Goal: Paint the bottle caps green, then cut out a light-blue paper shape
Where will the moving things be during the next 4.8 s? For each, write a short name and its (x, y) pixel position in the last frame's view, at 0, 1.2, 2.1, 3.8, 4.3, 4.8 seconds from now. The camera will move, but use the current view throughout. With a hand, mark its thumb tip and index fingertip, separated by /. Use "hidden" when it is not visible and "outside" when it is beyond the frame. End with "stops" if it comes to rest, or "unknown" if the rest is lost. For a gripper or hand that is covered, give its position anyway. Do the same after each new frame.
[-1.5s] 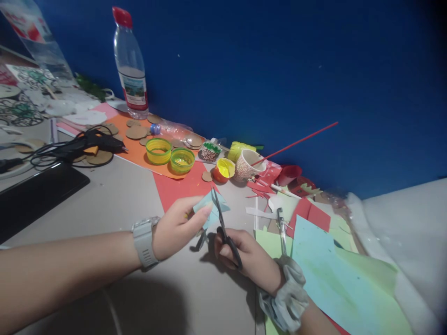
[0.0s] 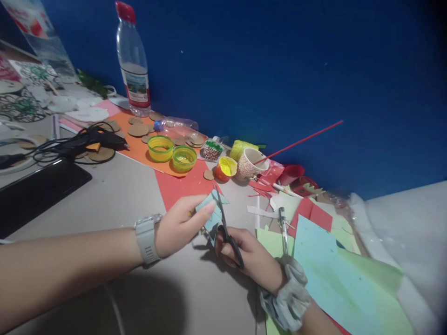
black-handled scissors: (226, 231) (225, 229) (250, 213) (278, 211) (287, 214) (298, 217)
small light-blue paper piece: (212, 208) (212, 207) (218, 225) (228, 211) (224, 208) (224, 193)
left hand: (216, 201)/(207, 219) (215, 204)/(206, 222) (229, 219)/(216, 234) (222, 213)/(214, 228) (220, 208)/(212, 225) (215, 199)/(213, 215)
right hand: (219, 245)/(225, 254) (219, 245)/(225, 255) (230, 220)/(230, 224) (264, 209)/(250, 221) unknown

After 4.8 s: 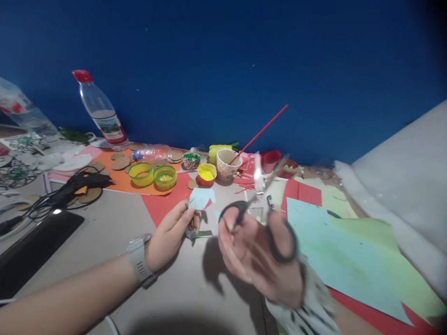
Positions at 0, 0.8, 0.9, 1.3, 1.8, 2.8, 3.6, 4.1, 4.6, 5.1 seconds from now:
black-handled scissors: (258, 205) (212, 236) stops
left hand: (194, 208)/(197, 224) (197, 216)/(198, 232) (198, 216)/(200, 232) (198, 217)/(198, 234) stops
right hand: (250, 206)/(223, 225) (213, 250)/(201, 264) (214, 248)/(201, 264) (214, 250)/(201, 264) (214, 250)/(201, 266) (217, 252)/(201, 266) (218, 253)/(201, 267) (219, 253)/(201, 265) (218, 256)/(203, 266) (216, 252)/(203, 265)

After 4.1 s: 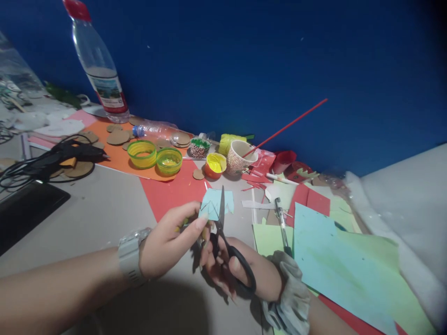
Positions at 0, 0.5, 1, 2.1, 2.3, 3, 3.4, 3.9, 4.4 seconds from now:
right hand: (232, 259)/(203, 265) (228, 260)/(204, 265) (228, 257)/(205, 265) (224, 255)/(208, 264) (225, 255)/(207, 263) (224, 258)/(210, 263) (222, 257)/(210, 264) (220, 256)/(209, 263) (219, 255)/(210, 263)

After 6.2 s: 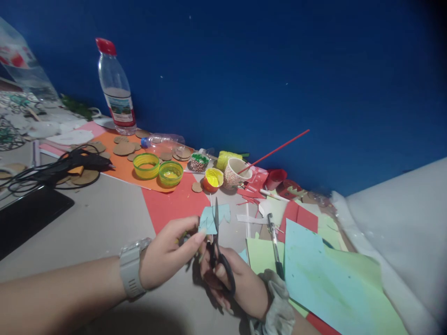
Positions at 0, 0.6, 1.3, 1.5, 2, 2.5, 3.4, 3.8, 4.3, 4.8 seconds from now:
black-handled scissors: (217, 247) (216, 247) (211, 251) (211, 253) (208, 256) (211, 251) (209, 254) (211, 250) stops
small light-blue paper piece: (212, 218) (212, 218) (206, 222) (204, 219) (198, 209) (201, 216) (198, 206) (201, 213) stops
left hand: (206, 230)/(200, 248) (205, 230)/(201, 246) (200, 224)/(203, 241) (198, 222)/(198, 241) (192, 213)/(193, 230) (197, 220)/(198, 236) (193, 209)/(192, 224) (202, 223)/(197, 239) stops
right hand: (214, 265)/(206, 273) (214, 265)/(207, 276) (209, 272)/(200, 279) (212, 275)/(195, 278) (206, 274)/(192, 278) (207, 268)/(195, 273) (207, 270)/(192, 275) (213, 266)/(194, 271) (214, 268)/(193, 274) (211, 267)/(195, 275)

